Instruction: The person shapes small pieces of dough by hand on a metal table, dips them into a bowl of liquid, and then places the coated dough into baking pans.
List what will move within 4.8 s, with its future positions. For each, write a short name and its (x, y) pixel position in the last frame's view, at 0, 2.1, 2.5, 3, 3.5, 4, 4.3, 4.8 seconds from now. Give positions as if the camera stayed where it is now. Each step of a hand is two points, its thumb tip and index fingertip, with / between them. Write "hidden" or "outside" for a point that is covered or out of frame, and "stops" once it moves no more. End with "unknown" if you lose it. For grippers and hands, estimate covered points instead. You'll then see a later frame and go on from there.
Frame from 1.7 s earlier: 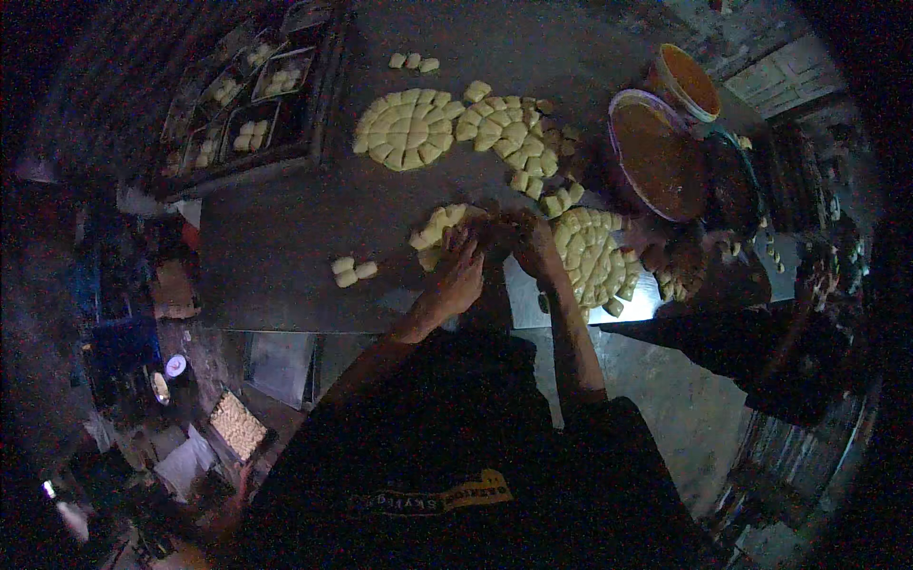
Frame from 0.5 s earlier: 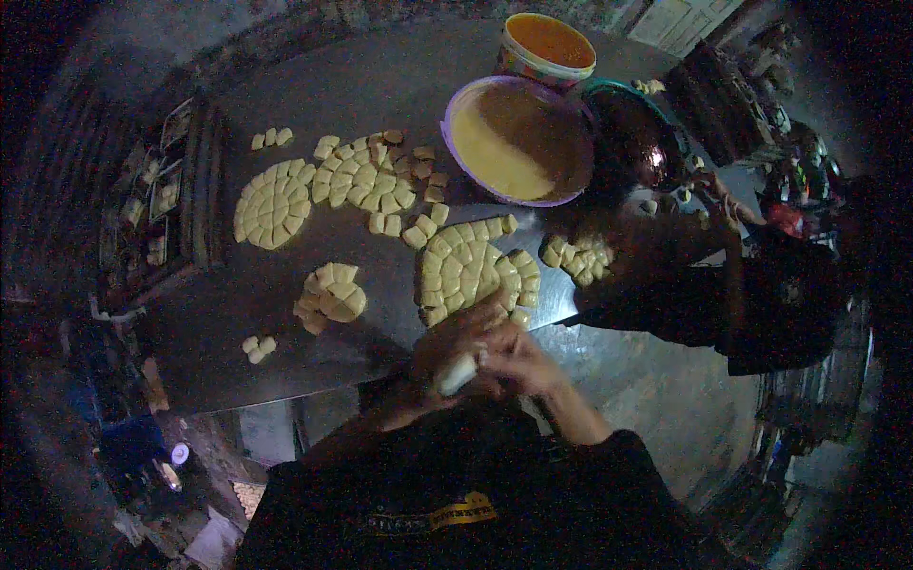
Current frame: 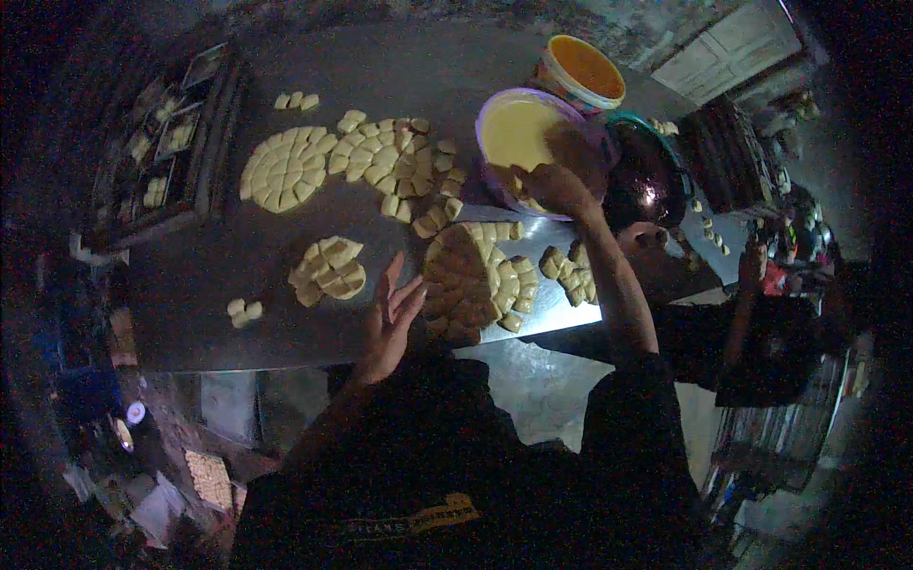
cluster of shaped dough balls: (244, 311) (244, 311) (244, 311) (252, 304) (193, 266) (146, 231) (95, 160) (110, 170)
small dough piece: (519, 177) (305, 335) hidden hidden hidden hidden hidden hidden
left hand: (417, 292)/(399, 257) (295, 337)/(306, 322) (307, 353)/(311, 341) (244, 301)/(238, 284) (244, 302)/(232, 277) (184, 336)/(170, 318) (177, 355)/(163, 342) (195, 340)/(188, 327)
right hand: (533, 186)/(523, 168) (324, 348)/(308, 332) (294, 357)/(277, 332) (267, 289)/(262, 280) (268, 304)/(262, 287) (137, 225)/(144, 215) (97, 175)/(88, 151) (163, 252)/(156, 240)

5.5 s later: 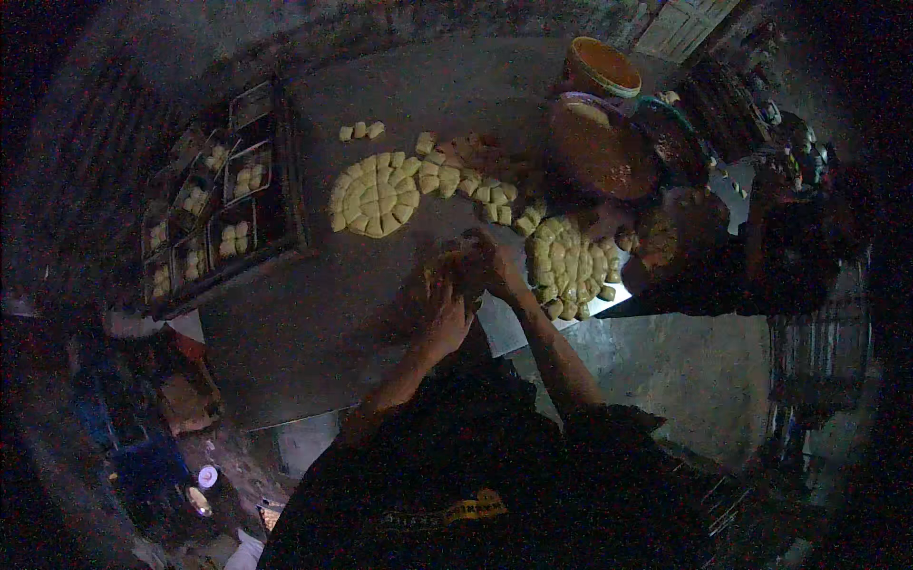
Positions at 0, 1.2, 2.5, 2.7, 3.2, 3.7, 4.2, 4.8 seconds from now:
small dough piece: hidden (622, 298) (604, 75) (579, 88) (449, 300) (450, 308) (503, 307) (500, 339)
left hand: (472, 308)/(461, 283) (645, 301)/(645, 260) (469, 266)/(460, 252) (484, 282)/(479, 263) (422, 304)/(434, 286) (440, 313)/(435, 297) (496, 315)/(487, 303) (512, 350)/(497, 329)
right hand: (478, 259)/(478, 237) (626, 296)/(608, 297) (613, 63)/(598, 63) (581, 78)/(568, 82) (463, 287)/(453, 277) (478, 322)/(452, 306) (519, 299)/(510, 285) (513, 345)/(505, 334)

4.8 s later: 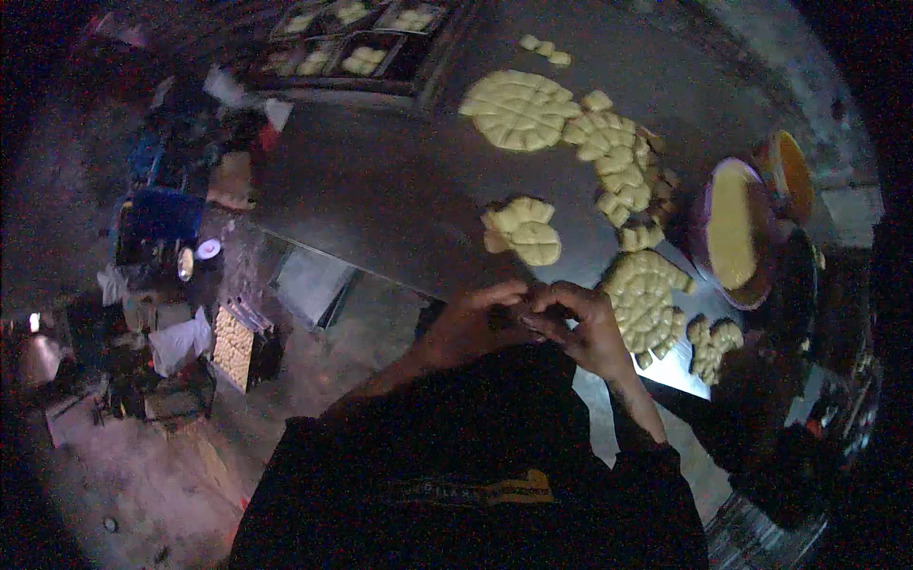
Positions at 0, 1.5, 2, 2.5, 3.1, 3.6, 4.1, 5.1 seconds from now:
small dough piece: (526, 311) hidden (426, 256) stops
small dough piece: hidden (492, 265) (585, 324) (726, 460) (629, 380) (725, 251) (707, 240) (478, 232)
left hand: (528, 329)/(531, 300) (482, 247)/(491, 237) (566, 310)/(584, 278) (632, 300)/(640, 275) (636, 403)/(665, 390) (640, 335)/(630, 250) (573, 290)/(569, 249) (458, 237)/(476, 227)
right hand: (533, 325)/(534, 310) (485, 278)/(499, 261) (573, 331)/(598, 319) (718, 461)/(737, 426) (625, 379)/(624, 362) (723, 255)/(729, 238) (711, 250)/(710, 230) (489, 248)/(493, 214)

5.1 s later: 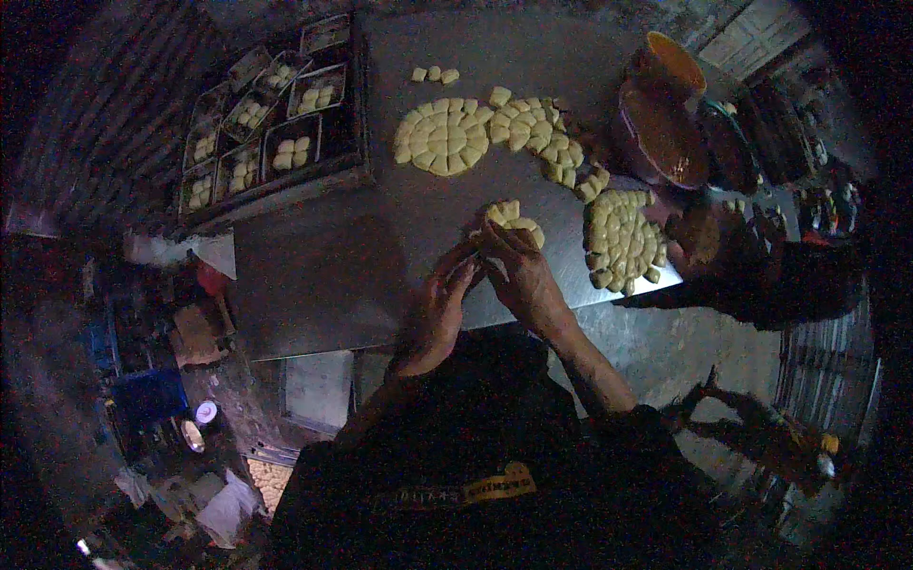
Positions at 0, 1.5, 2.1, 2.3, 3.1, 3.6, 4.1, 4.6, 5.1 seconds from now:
small dough piece: (479, 252) (523, 291) (460, 310) (442, 316) hidden hidden (448, 301) stops
small dough piece: hidden hidden hidden hidden hidden (657, 191) (583, 260) (646, 276) (637, 279)
left hand: (466, 265)/(473, 250) (511, 273)/(524, 269) (463, 321)/(445, 295) (436, 309)/(417, 287) (500, 285)/(494, 246) (508, 262)/(500, 227) (547, 261)/(544, 248) (641, 282)/(640, 266) (652, 282)/(643, 238)
right hand: (496, 260)/(485, 229) (543, 304)/(539, 287) (487, 345)/(461, 334) (455, 317)/(439, 307) (526, 210)/(528, 198) (662, 204)/(656, 182) (572, 269)/(592, 245) (641, 284)/(650, 267) (653, 264)/(635, 265)

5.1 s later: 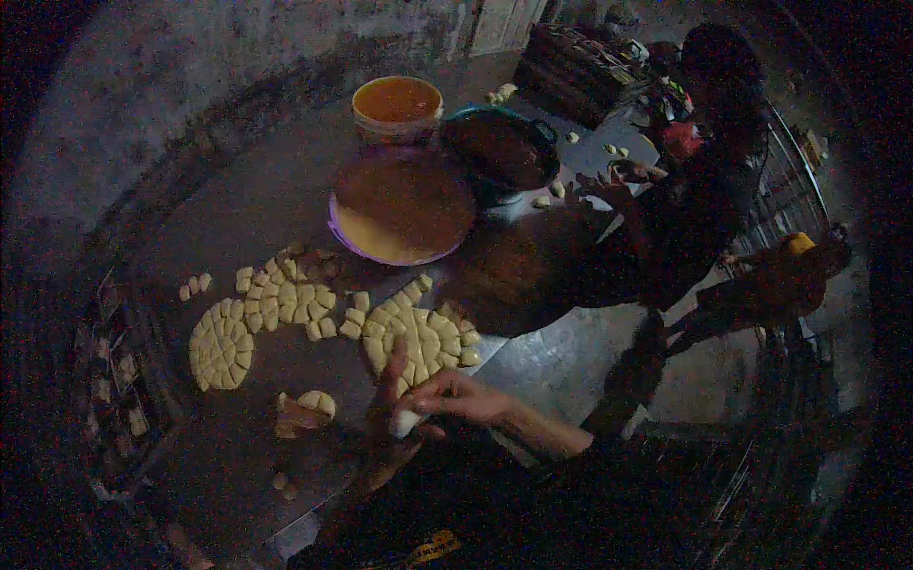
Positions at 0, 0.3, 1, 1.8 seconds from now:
small dough piece: (405, 422) hidden hidden (265, 444)
left hand: (421, 419)/(393, 375) (352, 405)/(311, 366) (278, 453)/(273, 433) (270, 461)/(268, 441)
right hand: (418, 395)/(407, 400) (473, 185)/(478, 186) (458, 174)/(464, 174) (265, 457)/(258, 439)

